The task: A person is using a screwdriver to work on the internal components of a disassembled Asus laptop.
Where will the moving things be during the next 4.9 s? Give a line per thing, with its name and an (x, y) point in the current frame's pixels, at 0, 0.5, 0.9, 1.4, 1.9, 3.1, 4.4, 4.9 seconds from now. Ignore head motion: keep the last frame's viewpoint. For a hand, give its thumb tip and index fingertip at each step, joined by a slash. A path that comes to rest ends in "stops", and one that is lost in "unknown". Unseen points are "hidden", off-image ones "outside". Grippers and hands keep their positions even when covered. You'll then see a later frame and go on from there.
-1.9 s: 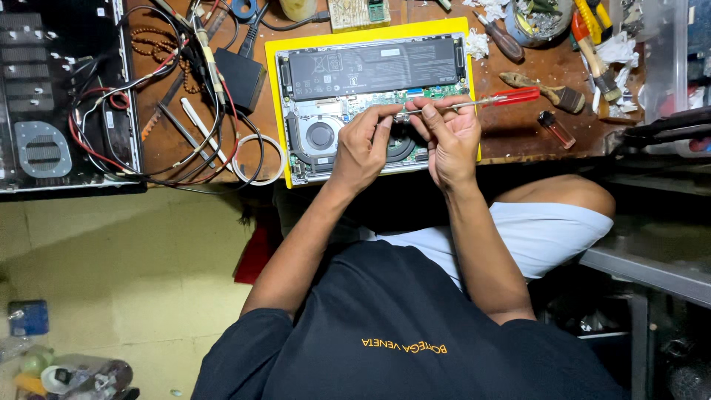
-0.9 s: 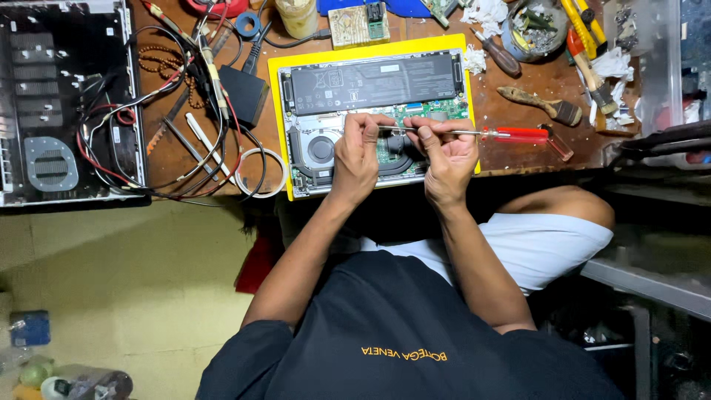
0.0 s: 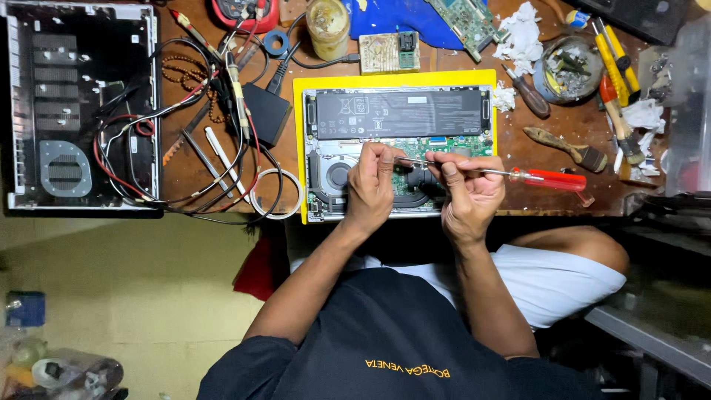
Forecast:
red-handled screwdriver: (492, 172) (493, 164) (513, 144) (515, 114) (497, 117) (617, 151) (541, 122) (537, 122)
left hand: (385, 149)/(396, 158) (384, 150)/(388, 158) (351, 136)/(342, 107) (326, 145)/(336, 110) (322, 145)/(332, 112) (383, 164)/(383, 144) (331, 128)/(297, 105) (354, 105)/(334, 83)
right hand: (447, 160)/(461, 166) (442, 156)/(457, 160) (469, 132)/(475, 126) (466, 102)/(472, 95) (443, 115)/(448, 105) (567, 133)/(573, 128) (516, 109)/(516, 108) (517, 112)/(516, 111)

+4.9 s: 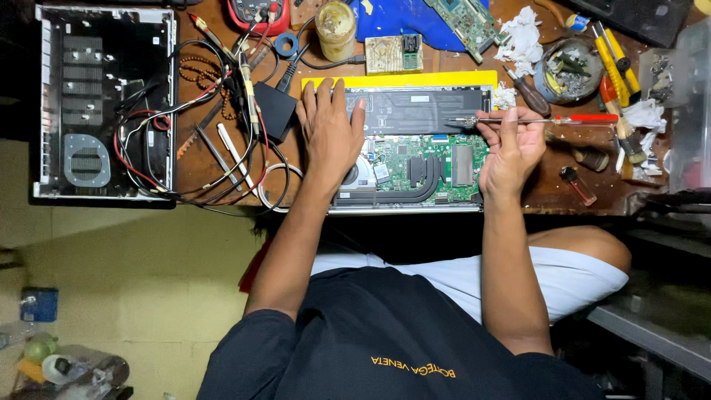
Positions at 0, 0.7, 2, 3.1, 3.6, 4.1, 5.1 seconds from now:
red-handled screwdriver: (535, 120) (540, 122) (536, 148) (544, 163) (547, 162) (550, 163) (551, 166)
left hand: (358, 104)/(340, 83) (354, 93)/(341, 84) (375, 185)/(382, 176) (379, 180)/(383, 173) (365, 162)/(352, 139) (371, 168)/(367, 145) (372, 170)/(372, 144)
right hand: (516, 111)/(515, 110) (519, 110)/(520, 115) (508, 137)/(511, 139) (533, 153)/(530, 150) stops

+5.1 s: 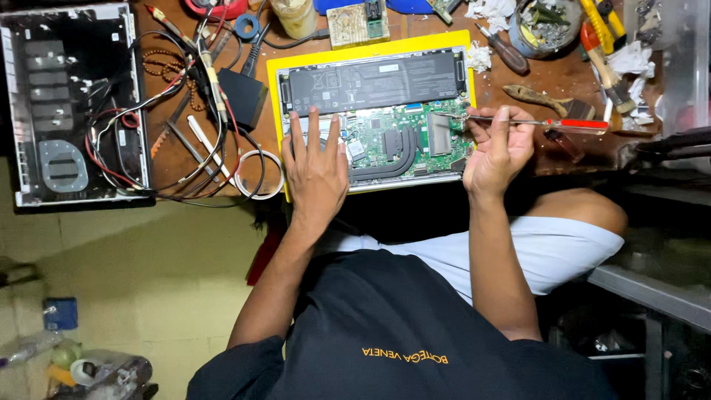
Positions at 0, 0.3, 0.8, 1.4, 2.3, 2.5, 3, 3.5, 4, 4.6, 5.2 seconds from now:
red-handled screwdriver: (527, 122) (530, 125) (525, 124) (523, 126) (499, 162) (491, 164) (478, 164) (480, 164) (478, 162) (474, 165) (470, 173)
left hand: (341, 145)/(338, 118) (346, 141)/(340, 108) (315, 137)/(310, 106) (330, 144)/(333, 117) (411, 189)/(407, 182) (403, 183)/(392, 170) (393, 175)/(391, 177) (388, 174)/(387, 177) (380, 173)/(382, 176) (372, 177)/(378, 188) (363, 182)/(373, 194)
right hand: (508, 111)/(507, 108) (516, 113)/(512, 111) (520, 112)/(515, 108) (518, 117)/(514, 110) (476, 158)/(475, 154) (472, 160)/(473, 155) (458, 160)/(458, 157) (458, 159)/(459, 157) (457, 155)/(459, 154) (451, 159)/(454, 157) (446, 164)/(449, 164)

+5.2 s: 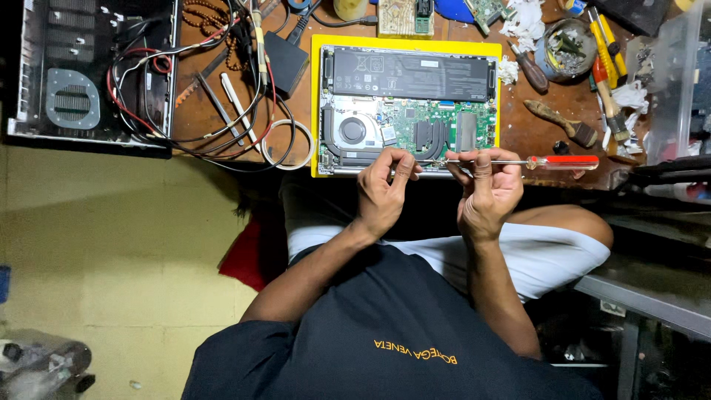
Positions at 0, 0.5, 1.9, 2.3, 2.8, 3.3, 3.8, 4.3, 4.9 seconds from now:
red-handled screwdriver: (507, 162) (511, 163) (547, 152) (566, 117) (563, 105) (568, 104) (528, 145) (523, 146) (532, 151)
left hand: (408, 156)/(414, 170) (414, 155)/(414, 168) (340, 123)/(361, 115) (344, 106)/(346, 82) (322, 112)/(327, 85) (324, 112)/(331, 85) stops
right hand: (486, 152)/(486, 153) (484, 153)/(486, 154) (537, 145)/(527, 141) (561, 121)/(538, 107) (564, 113)/(539, 100) (560, 111)/(551, 110) (522, 159)/(514, 165) (519, 158)/(510, 163) (525, 164)/(515, 170)

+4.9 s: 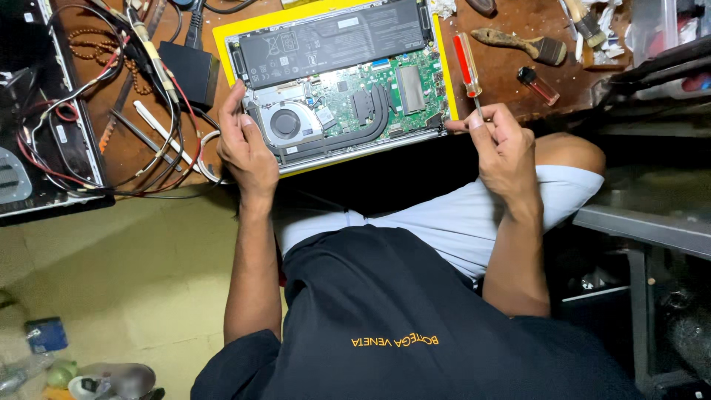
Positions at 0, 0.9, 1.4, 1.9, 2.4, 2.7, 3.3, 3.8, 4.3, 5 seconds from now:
red-handled screwdriver: (475, 100) (472, 76) (462, 73) (462, 72) (452, 31) (441, 34) (465, 14) outside (500, 3) (519, 2)
left hand: (240, 121)/(241, 93) (239, 120)/(240, 93) (238, 121)/(239, 92) (238, 120)/(239, 92) (238, 121)/(217, 89) (218, 124)/(192, 93) (238, 100)/(211, 75) (225, 106)/(192, 74) (226, 121)/(193, 86) (229, 122)/(199, 85)
right hand: (471, 117)/(464, 125) (469, 94)/(459, 102) (458, 90)/(452, 101) (458, 89)/(453, 101) (451, 55)/(444, 69) (440, 57)/(434, 70) (442, 22)/(438, 33) (456, 38)/(466, 23) (467, 46)/(478, 26) (459, 51)/outside

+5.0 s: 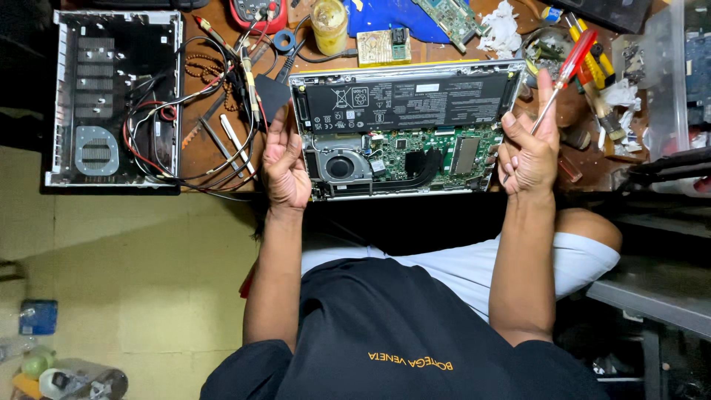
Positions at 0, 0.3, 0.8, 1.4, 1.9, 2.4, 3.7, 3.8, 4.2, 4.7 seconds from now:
red-handled screwdriver: (558, 89) (557, 89) (554, 84) (501, 77) (510, 86) (486, 93) (483, 108) (482, 108) (483, 109) (492, 111)
left hand: (300, 140)/(283, 108) (300, 138)/(283, 109) (302, 133)/(284, 108) (322, 129)/(308, 103) (435, 136)/(428, 100) (419, 110)/(411, 92) (407, 109)/(420, 106) (404, 108)/(416, 103) (414, 115)/(420, 111) (399, 104)/(406, 104)
right hand: (504, 117)/(547, 75) (504, 118)/(543, 76) (497, 108)/(533, 74) (478, 103)/(488, 84) (489, 90)/(480, 85) (475, 92)/(473, 87) (480, 106)/(474, 102) (480, 106)/(474, 102) (478, 109)/(474, 104) (486, 111)/(483, 105)

